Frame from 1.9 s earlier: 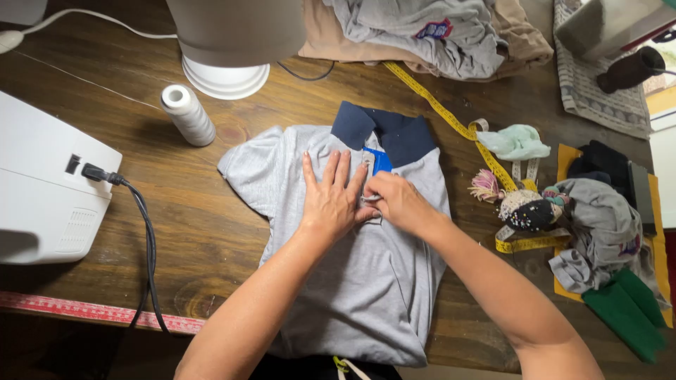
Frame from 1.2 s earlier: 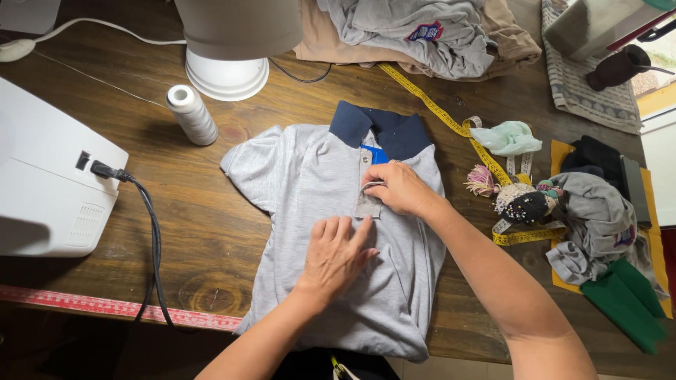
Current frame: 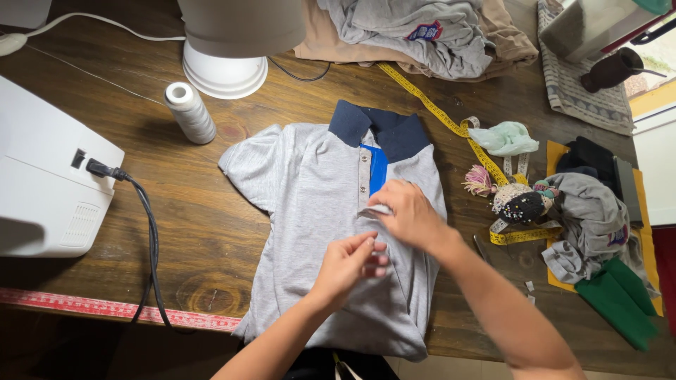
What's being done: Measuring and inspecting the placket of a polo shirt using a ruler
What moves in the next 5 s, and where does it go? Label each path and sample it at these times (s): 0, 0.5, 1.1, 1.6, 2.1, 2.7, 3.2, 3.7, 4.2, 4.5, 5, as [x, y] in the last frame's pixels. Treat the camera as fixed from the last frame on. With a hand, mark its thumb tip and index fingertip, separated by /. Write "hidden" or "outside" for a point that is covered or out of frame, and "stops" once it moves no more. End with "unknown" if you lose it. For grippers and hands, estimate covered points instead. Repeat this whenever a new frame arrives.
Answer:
gray fabric placket piece with buttonholes: [375, 214] [373, 253] [376, 255] [380, 260] [376, 257] [368, 248] stops
left hand: [372, 242]/[377, 235] [369, 234]/[378, 236] [373, 239]/[380, 233] [368, 246]/[375, 244] [366, 238]/[369, 233] [359, 243]/[345, 220] [363, 247]/[352, 220] [365, 252]/[355, 222] [367, 249]/[354, 220] [366, 248]/[355, 217] [365, 254]/[355, 222]
right hand: [369, 212]/[370, 208] [376, 262]/[374, 235] [370, 234]/[365, 230] [373, 238]/[371, 233] [373, 236]/[368, 231] [367, 218]/[364, 213] [365, 216]/[363, 212] [367, 220]/[364, 213] [365, 218]/[363, 212] [367, 216]/[365, 211] [365, 222]/[363, 221]

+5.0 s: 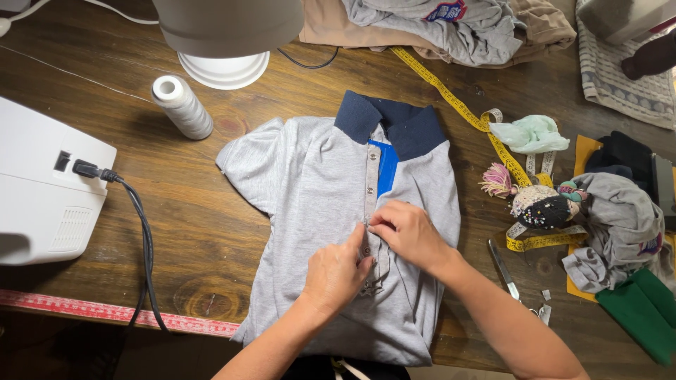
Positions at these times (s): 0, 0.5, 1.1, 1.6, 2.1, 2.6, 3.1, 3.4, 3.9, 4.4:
left hand: [371, 261]/[361, 225] [373, 259]/[359, 224] [371, 259]/[358, 222] [371, 263]/[361, 222] [371, 261]/[363, 227] [371, 264]/[361, 226] [370, 261]/[361, 223] [369, 259]/[366, 226] [366, 259]/[365, 226] [356, 257]/[365, 230]
right hand: [372, 226]/[370, 225] [375, 222]/[377, 220] [374, 221]/[377, 214] [370, 220]/[372, 212] [370, 219]/[369, 212] [366, 217]/[359, 215] [364, 218]/[363, 214] stops

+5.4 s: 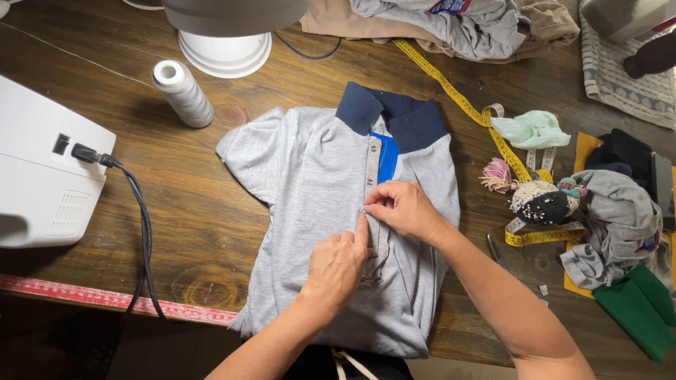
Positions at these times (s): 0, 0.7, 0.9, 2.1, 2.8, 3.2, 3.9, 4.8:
left hand: [368, 253]/[363, 217] [374, 250]/[365, 216] [378, 246]/[365, 214] [378, 252]/[365, 212] [378, 250]/[362, 212] stops
right hand: [371, 208]/[368, 204] [370, 209]/[368, 205] [370, 209]/[368, 203] [376, 216]/[379, 211] [384, 208]/[384, 207] [389, 204]/[384, 201] [382, 217]/[383, 201] [379, 209]/[390, 214]

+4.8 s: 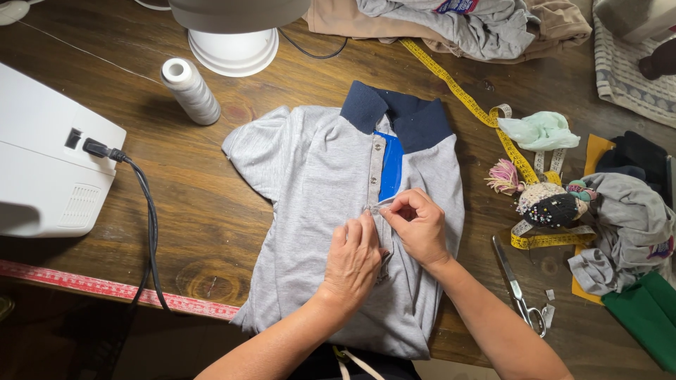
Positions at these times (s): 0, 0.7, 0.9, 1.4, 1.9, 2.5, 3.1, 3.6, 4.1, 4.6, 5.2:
gray fabric placket piece with buttonholes: [384, 241] [387, 238] [387, 239] [387, 239] [385, 239] [375, 252] [375, 247] [375, 241] [381, 216] [380, 219] [381, 185]
left hand: [386, 248]/[370, 210] [380, 248]/[378, 214] [378, 247]/[378, 210] [385, 254]/[376, 214] [396, 290]/[376, 224] [362, 233]/[370, 228] [366, 231]/[370, 228] [366, 222]/[372, 218] [361, 208]/[368, 196] [361, 192]/[367, 184] [365, 209]/[368, 178]
right hand: [383, 208]/[394, 213] [384, 207]/[394, 212] [385, 208]/[394, 212] [384, 208]/[393, 213] [379, 210]/[387, 210] [383, 211]/[374, 208] [384, 212]/[373, 210] [389, 217]/[375, 214] [380, 217]/[378, 218] [385, 211]/[378, 202] [375, 170]/[378, 157]

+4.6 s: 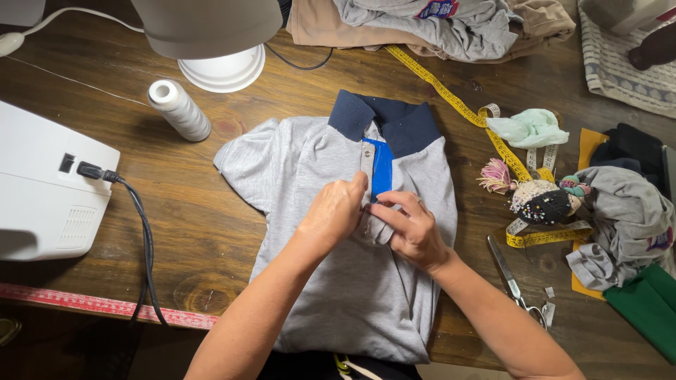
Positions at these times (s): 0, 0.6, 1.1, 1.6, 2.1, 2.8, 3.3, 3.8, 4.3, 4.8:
gray fabric placket piece with buttonholes: [373, 225] [373, 191] [377, 186] [372, 184] [371, 181] [372, 178] [372, 175] [371, 180] [375, 178] [377, 178]
left hand: [354, 200]/[360, 191] [359, 216]/[360, 185] [362, 218]/[368, 215] [367, 220]/[371, 214] [359, 219]/[365, 215] [363, 221]/[365, 214] [366, 219]/[369, 210] [366, 245]/[371, 225] [351, 230]/[356, 222] [358, 220]/[354, 205]
right hand: [377, 218]/[369, 209] [367, 177]/[370, 163] [367, 169]/[371, 162] [366, 168]/[372, 164] [362, 190]/[361, 181] [369, 187]/[381, 184] [368, 181]/[383, 186] [365, 182]/[385, 186] [377, 182]/[385, 182] [368, 179]/[369, 170]

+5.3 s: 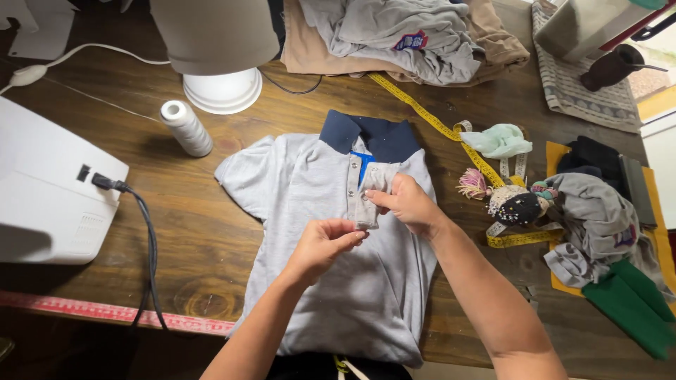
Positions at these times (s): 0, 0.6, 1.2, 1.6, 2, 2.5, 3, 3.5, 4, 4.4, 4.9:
gray fabric placket piece with buttonholes: [373, 196] [371, 211] [364, 221] [363, 226] [359, 232] [358, 239] [372, 235] [343, 266] [355, 275] [355, 268] [354, 246]
left hand: [363, 236]/[363, 230] [362, 238]/[365, 237] [362, 243]/[368, 241] [361, 246]/[366, 246] [348, 256]/[355, 263] [349, 261]/[357, 264] [333, 232]/[361, 268] [358, 276]/[368, 260] [353, 265]/[364, 255] [356, 263]/[350, 258] [350, 261]/[340, 228]
right hand: [370, 197]/[373, 197] [364, 206]/[367, 200] [366, 239]/[362, 235] [396, 225]/[394, 227] [482, 358]/outside [363, 258]/[366, 238] [366, 268]/[367, 255] [368, 291]/[368, 289] [377, 280]/[386, 261] [361, 259]/[359, 260] [353, 225]/[353, 221]

